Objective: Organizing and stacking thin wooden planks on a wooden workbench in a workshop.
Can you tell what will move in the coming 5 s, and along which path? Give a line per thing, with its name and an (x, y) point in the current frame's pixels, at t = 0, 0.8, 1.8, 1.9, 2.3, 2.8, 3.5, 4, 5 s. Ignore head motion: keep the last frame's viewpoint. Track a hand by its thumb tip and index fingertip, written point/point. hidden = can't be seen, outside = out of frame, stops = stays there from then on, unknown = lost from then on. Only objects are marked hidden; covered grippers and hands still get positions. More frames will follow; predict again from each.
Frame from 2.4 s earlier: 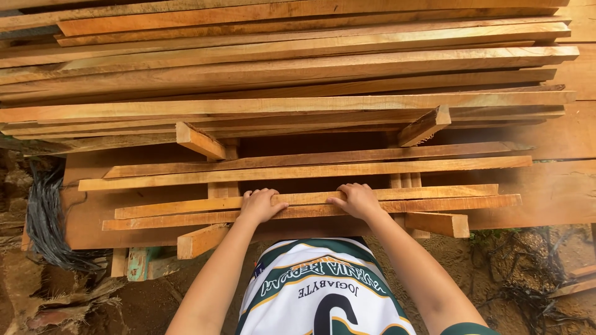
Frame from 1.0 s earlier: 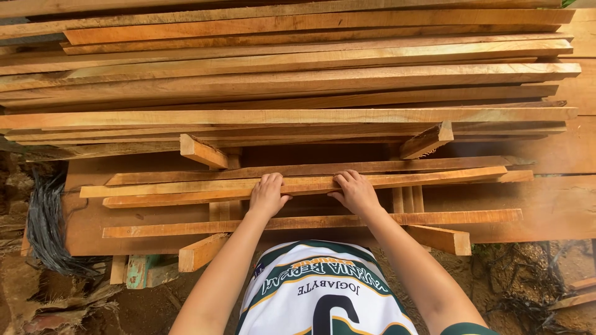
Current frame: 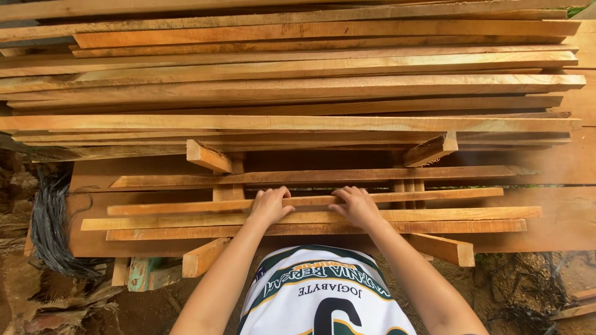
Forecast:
short orange wooden plank: (309, 200) (311, 200) (314, 196) (313, 194) stops
left hand: (290, 209)/(287, 199) (290, 209)/(281, 197) (289, 204)/(285, 199) (286, 200)/(283, 194) (286, 195)/(280, 182) (299, 235)/(283, 186) (291, 237)/(287, 189) stops
right hand: (332, 207)/(335, 195) (329, 205)/(337, 195) (337, 203)/(342, 195) (335, 201)/(340, 192) (329, 190)/(331, 181) (323, 202)/(332, 187) (321, 199)/(332, 189) (322, 195)/(335, 184) (320, 194)/(330, 185)

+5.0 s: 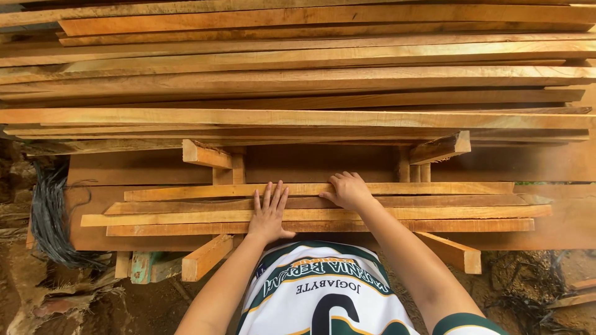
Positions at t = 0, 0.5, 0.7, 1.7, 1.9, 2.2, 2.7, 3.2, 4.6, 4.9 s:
short orange wooden plank: (316, 189) (317, 189) (316, 190) (316, 190) (315, 191) (315, 191) (316, 186) (287, 164) (321, 220) (324, 220)
pale yellow wooden plank: (315, 214) (316, 214) (315, 213) (313, 214) (313, 214) (313, 215) (310, 214) (311, 196) (318, 189) (318, 189)
dark brown plank with pointed ends: (321, 202) (321, 202) (321, 202) (321, 202) (321, 202) (321, 202) (321, 202) (319, 185) (325, 179) (325, 179)
rough reddish-orange plank: (319, 226) (319, 225) (319, 224) (317, 226) (317, 226) (317, 227) (314, 227) (314, 208) (320, 202) (320, 202)
left hand: (292, 236)/(287, 188) (292, 236)/(286, 188) (292, 235)/(287, 188) (292, 235)/(286, 190) (292, 236)/(286, 191) (292, 236)/(286, 190) (296, 234)/(295, 209) (295, 212)/(298, 192) (293, 220)/(288, 210) (293, 226)/(288, 211)
right hand: (322, 194)/(332, 184) (320, 189)/(330, 176) (321, 191)/(331, 186) (316, 199)/(330, 189) (315, 197)/(330, 189) (315, 196)/(329, 187) (319, 193)/(329, 181) (319, 173)/(317, 157) (322, 229)/(325, 213) (324, 226)/(326, 213)

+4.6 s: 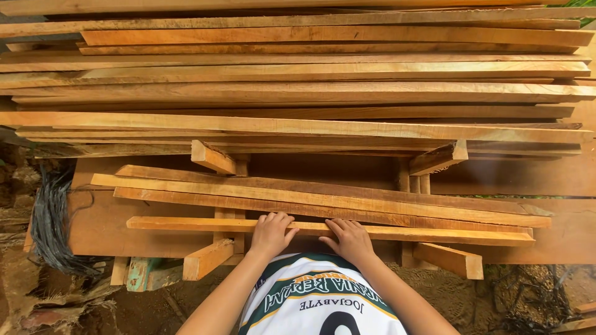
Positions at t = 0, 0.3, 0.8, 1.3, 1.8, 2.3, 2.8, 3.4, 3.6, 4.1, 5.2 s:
pale yellow wooden plank: (319, 197) (319, 197) (319, 197) (320, 193) (313, 207) (316, 206) stops
dark brown plank with pointed ends: (326, 187) (326, 187) (326, 187) (327, 182) (319, 196) (321, 195) stops
rough reddish-orange plank: (321, 210) (321, 210) (321, 210) (323, 205) (317, 219) (319, 218) stops
left hand: (296, 229)/(291, 219) (296, 235)/(292, 221) (295, 239)/(293, 224) (307, 197)/(291, 174) (299, 213)/(283, 192) (284, 240)/(285, 193) (284, 242)/(285, 193) (284, 244)/(288, 197) (284, 244)/(288, 197) (293, 244)/(289, 196) (270, 140)/(268, 122)
right hand: (325, 238)/(328, 222) (327, 236)/(329, 223) (330, 238)/(331, 223) (343, 191)/(357, 178) (340, 209)/(351, 191) (340, 242)/(345, 192) (345, 243)/(344, 191) (344, 245)/(345, 194) (345, 246)/(344, 195) (336, 238)/(344, 195) (349, 142)/(350, 122)

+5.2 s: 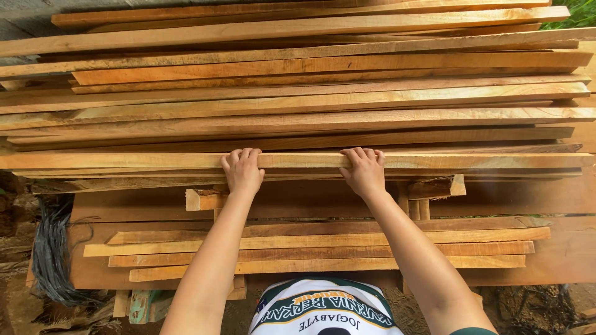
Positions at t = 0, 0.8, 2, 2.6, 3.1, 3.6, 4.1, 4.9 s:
long pale wooden plank: (298, 160) (301, 160) (314, 267) (315, 265) (322, 266) (319, 265) (313, 263) (314, 267)
left hand: (262, 171)/(259, 153) (271, 173)/(267, 151) (293, 279)/(292, 260) (287, 275)/(290, 260) (290, 278)/(287, 262) (303, 276)/(289, 263) (303, 276)/(290, 260) (305, 279)/(296, 245)
right hand: (342, 173)/(342, 153) (345, 170)/(349, 143) (338, 278)/(341, 262) (336, 277)/(341, 258) (333, 284)/(339, 259) (327, 277)/(339, 262) (326, 278)/(339, 261) (329, 280)/(345, 264)

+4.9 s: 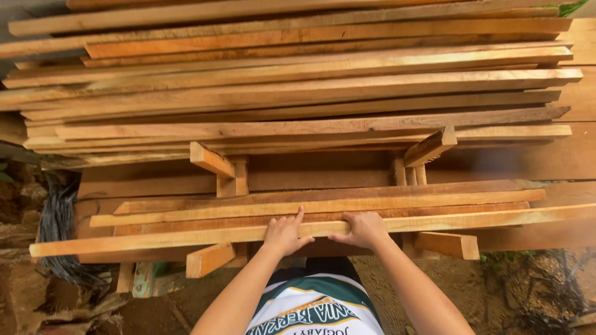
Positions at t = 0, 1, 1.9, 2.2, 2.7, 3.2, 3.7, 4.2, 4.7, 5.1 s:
left hand: (310, 239)/(301, 209) (301, 245)/(304, 226) (294, 242)/(295, 225) (296, 242)/(296, 226) (302, 243)/(296, 225) (299, 237)/(296, 224) (298, 246)/(297, 228) (298, 244)/(296, 229) (297, 246)/(299, 228) (304, 244)/(306, 228)
right hand: (333, 239)/(349, 226) (336, 240)/(340, 222) (338, 238)/(338, 222) (338, 241)/(338, 223) (338, 240)/(340, 224) (340, 238)/(342, 221) (336, 243)/(335, 228) (328, 235)/(333, 221) (318, 211)/(328, 192) (319, 211)/(328, 193)

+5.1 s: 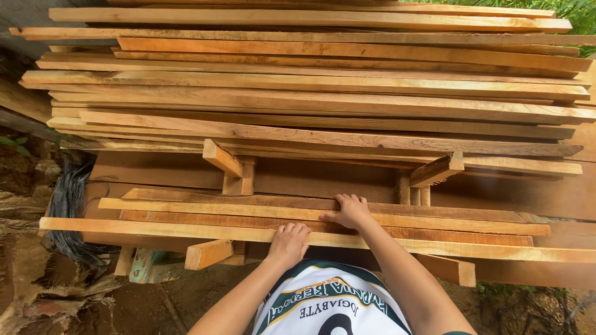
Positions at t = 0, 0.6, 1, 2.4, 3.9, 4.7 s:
pinkish-brown plank with dark grain: (323, 138) (323, 138) (323, 138) (336, 162) (330, 222) (331, 222)
left hand: (305, 247)/(308, 231) (312, 245)/(309, 231) (293, 153)/(288, 139) (283, 176)/(283, 151) (301, 236)/(292, 215) (306, 190)/(304, 184)
right hand: (323, 216)/(334, 201) (322, 213)/(334, 197) (345, 156)/(349, 136) (396, 167)/(396, 151) (337, 203)/(348, 197) (338, 182)/(342, 183)

